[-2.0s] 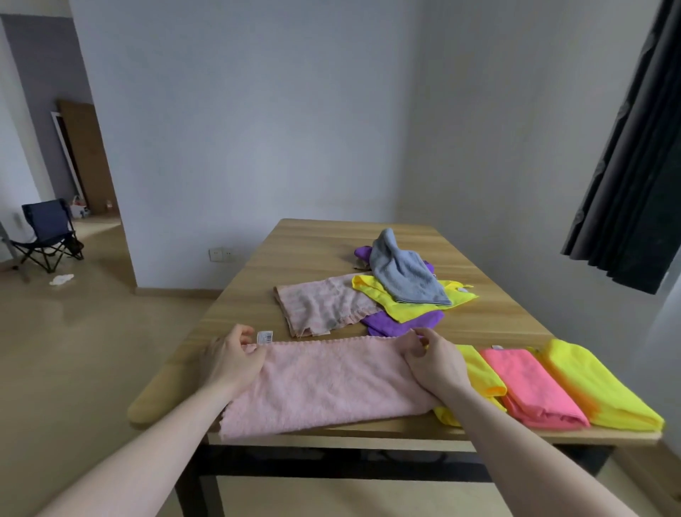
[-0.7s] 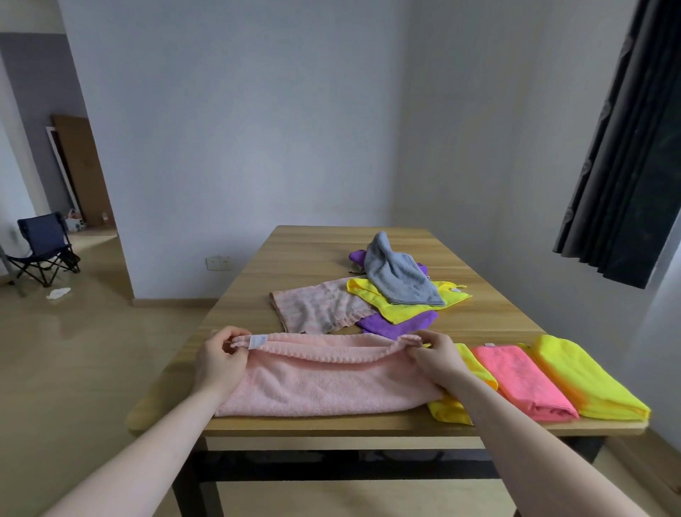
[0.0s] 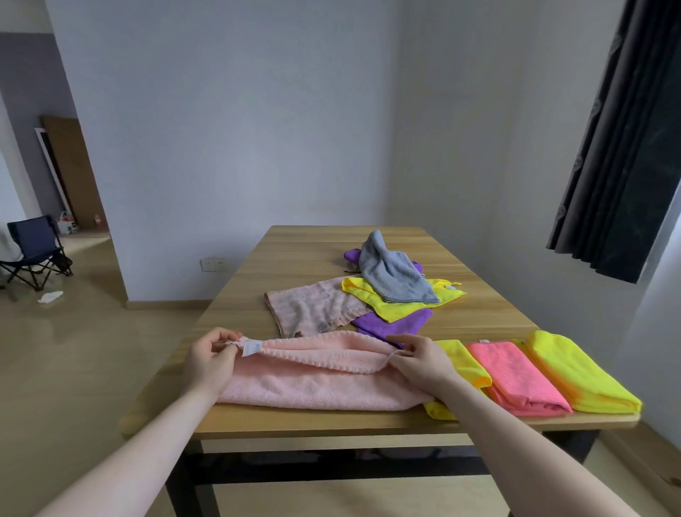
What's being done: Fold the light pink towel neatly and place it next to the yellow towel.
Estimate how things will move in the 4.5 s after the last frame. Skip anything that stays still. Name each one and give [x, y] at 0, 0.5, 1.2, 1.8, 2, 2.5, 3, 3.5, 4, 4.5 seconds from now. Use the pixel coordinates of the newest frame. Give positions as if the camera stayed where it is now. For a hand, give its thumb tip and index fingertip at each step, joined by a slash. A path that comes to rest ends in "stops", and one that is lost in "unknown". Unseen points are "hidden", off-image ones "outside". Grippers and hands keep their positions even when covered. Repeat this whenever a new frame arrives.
light pink towel: [319, 372] [325, 369] [315, 381] [314, 381] [317, 383] [344, 382] [358, 383] [371, 381] [353, 373] [357, 373]
left hand: [232, 347]/[242, 344] [230, 344]/[239, 341] [221, 352]/[238, 358] [225, 345]/[235, 363] [235, 343]/[239, 357] [347, 377]/[355, 373] [355, 389]/[364, 377] [377, 392]/[370, 390] [274, 349]/[273, 356] [285, 360]/[282, 366]
right hand: [394, 359]/[383, 342] [399, 353]/[398, 348] [412, 387]/[401, 385] [393, 376]/[388, 363] [390, 374]/[391, 373] [411, 380]/[400, 368] [402, 364]/[403, 349] [413, 375]/[403, 349] [435, 343]/[441, 329] [418, 298]/[422, 293]

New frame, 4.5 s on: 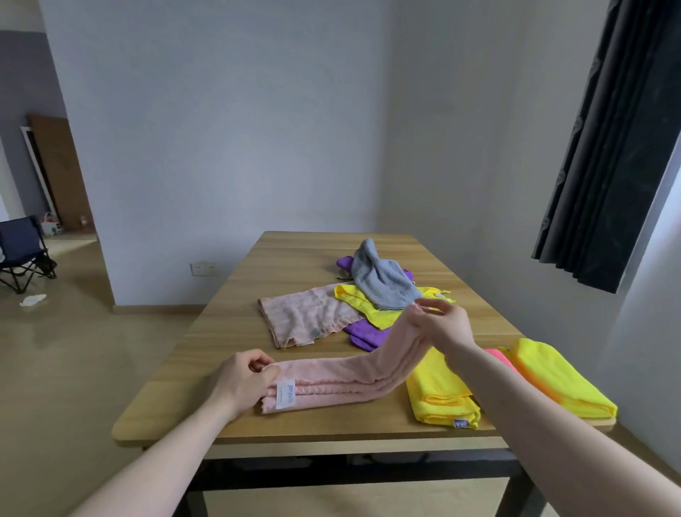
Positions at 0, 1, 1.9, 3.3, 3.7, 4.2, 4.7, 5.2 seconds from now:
light pink towel: [349, 379] [304, 385] [314, 374] [298, 379] [363, 378] [376, 384] [379, 384] [381, 393]
left hand: [279, 366]/[276, 373] [290, 363]/[280, 367] [294, 369]/[277, 370] [295, 368]/[263, 384] [296, 364]/[271, 384] [291, 370]/[272, 383] stops
right hand: [409, 306]/[412, 302] [318, 361]/[304, 324] [343, 358]/[350, 345] [308, 375]/[302, 349] [386, 329]/[375, 330] [344, 390]/[360, 369] [366, 406]/[356, 371] [374, 390]/[385, 350]

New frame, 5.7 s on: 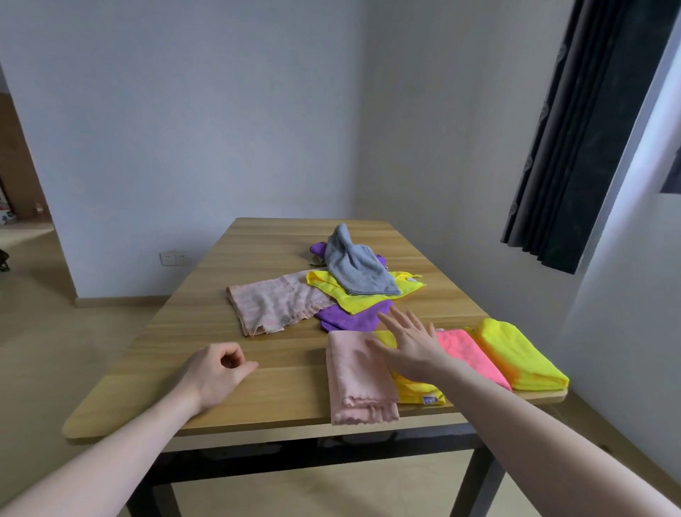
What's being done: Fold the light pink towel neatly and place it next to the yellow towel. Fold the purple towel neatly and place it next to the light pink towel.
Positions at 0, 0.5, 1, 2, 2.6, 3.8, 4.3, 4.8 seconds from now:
purple towel: [352, 318] [352, 318] [371, 315] [360, 274] [350, 233] [303, 277] [293, 275] [272, 279]
left hand: [258, 362]/[238, 376] [311, 323]/[305, 323] [354, 323]/[356, 320] [353, 242]/[353, 248] [339, 146]/[338, 165] [347, 123]/[331, 129] [355, 103]/[321, 114] [338, 94]/[293, 102]
right hand: [367, 337]/[377, 310] [374, 348]/[382, 327] [374, 347]/[382, 326] [375, 346]/[384, 325] [375, 345]/[384, 326] [383, 157]/[353, 173] [371, 181]/[370, 191] [343, 183]/[355, 189]

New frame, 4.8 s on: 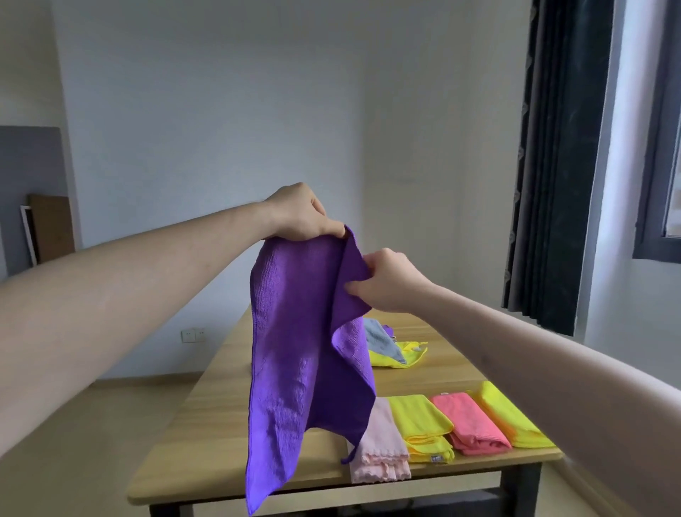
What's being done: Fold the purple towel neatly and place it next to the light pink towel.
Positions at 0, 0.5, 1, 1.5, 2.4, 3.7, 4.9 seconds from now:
purple towel: [306, 352] [334, 363] [343, 280] [359, 423] [354, 427] [352, 439] [352, 422]
left hand: [345, 232]/[317, 237] [283, 268]/[265, 267] [281, 211]/[281, 219] [283, 400]/[270, 410] [284, 390]/[280, 397] [298, 415]/[295, 416] [288, 396]/[288, 395]
right hand: [350, 284]/[359, 286] [407, 263]/[390, 269] [425, 234]/[416, 240] [428, 376]/[454, 389] [398, 372]/[394, 371] [399, 397]/[396, 392] [403, 372]/[399, 353]

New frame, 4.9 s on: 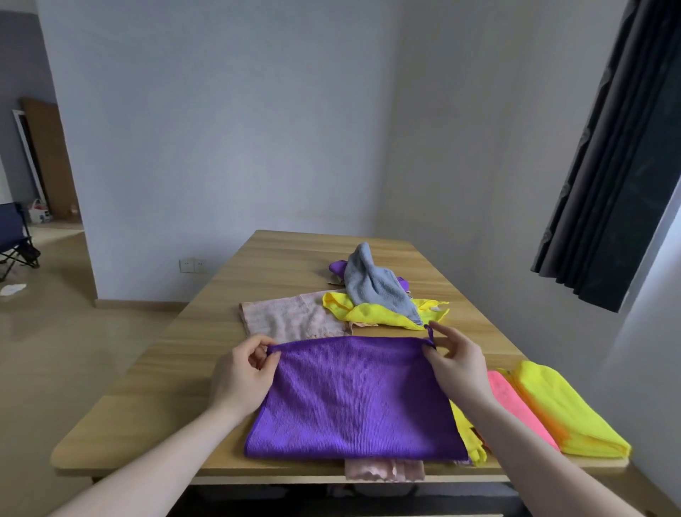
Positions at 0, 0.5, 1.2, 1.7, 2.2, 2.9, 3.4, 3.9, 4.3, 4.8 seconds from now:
purple towel: [354, 399] [356, 405] [356, 429] [368, 423] [361, 427] [350, 425] [357, 421] [323, 424] [304, 429] [300, 432]
left hand: [276, 355]/[275, 355] [268, 370]/[272, 365] [258, 435]/[255, 436] [376, 432]/[373, 374] [352, 437]/[337, 385] [290, 392]/[288, 400] [282, 399]/[278, 401] [274, 392]/[278, 394] [269, 389]/[277, 395] [276, 388]/[278, 393]
right hand: [428, 343]/[427, 319] [447, 370]/[435, 366] [464, 460]/[451, 459] [388, 404]/[389, 366] [381, 417]/[394, 381] [408, 400]/[409, 388] [429, 393]/[434, 396] [358, 355]/[362, 357] [294, 381]/[304, 383] [302, 387]/[292, 374]

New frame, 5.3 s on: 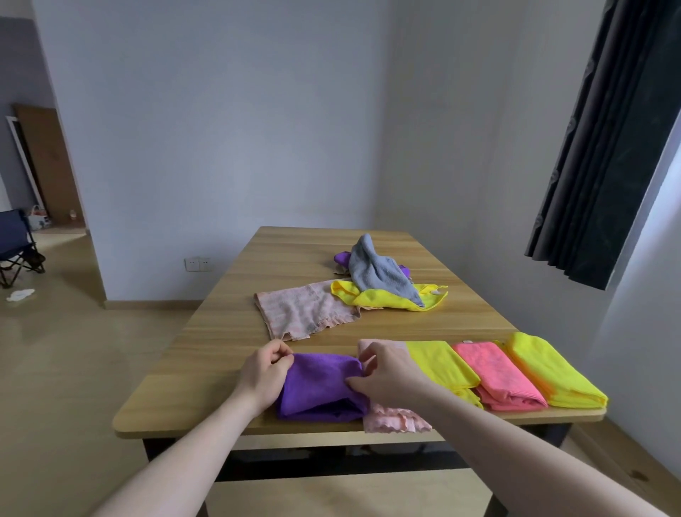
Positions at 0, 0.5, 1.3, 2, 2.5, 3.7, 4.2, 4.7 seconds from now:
purple towel: [321, 387] [320, 387] [309, 372] [318, 372] [317, 374] [313, 367] [324, 359] [346, 366]
left hand: [291, 357]/[293, 365] [303, 366]/[300, 362] [293, 353]/[289, 348] [303, 375]/[304, 350] [302, 371]/[303, 364] [298, 364]/[293, 328] [328, 396]/[334, 358] [350, 376]/[353, 359]
right hand: [346, 380]/[358, 363] [347, 384]/[361, 386] [327, 365]/[347, 369] [342, 366]/[344, 359] [347, 370]/[345, 361] [404, 370]/[409, 351] stops

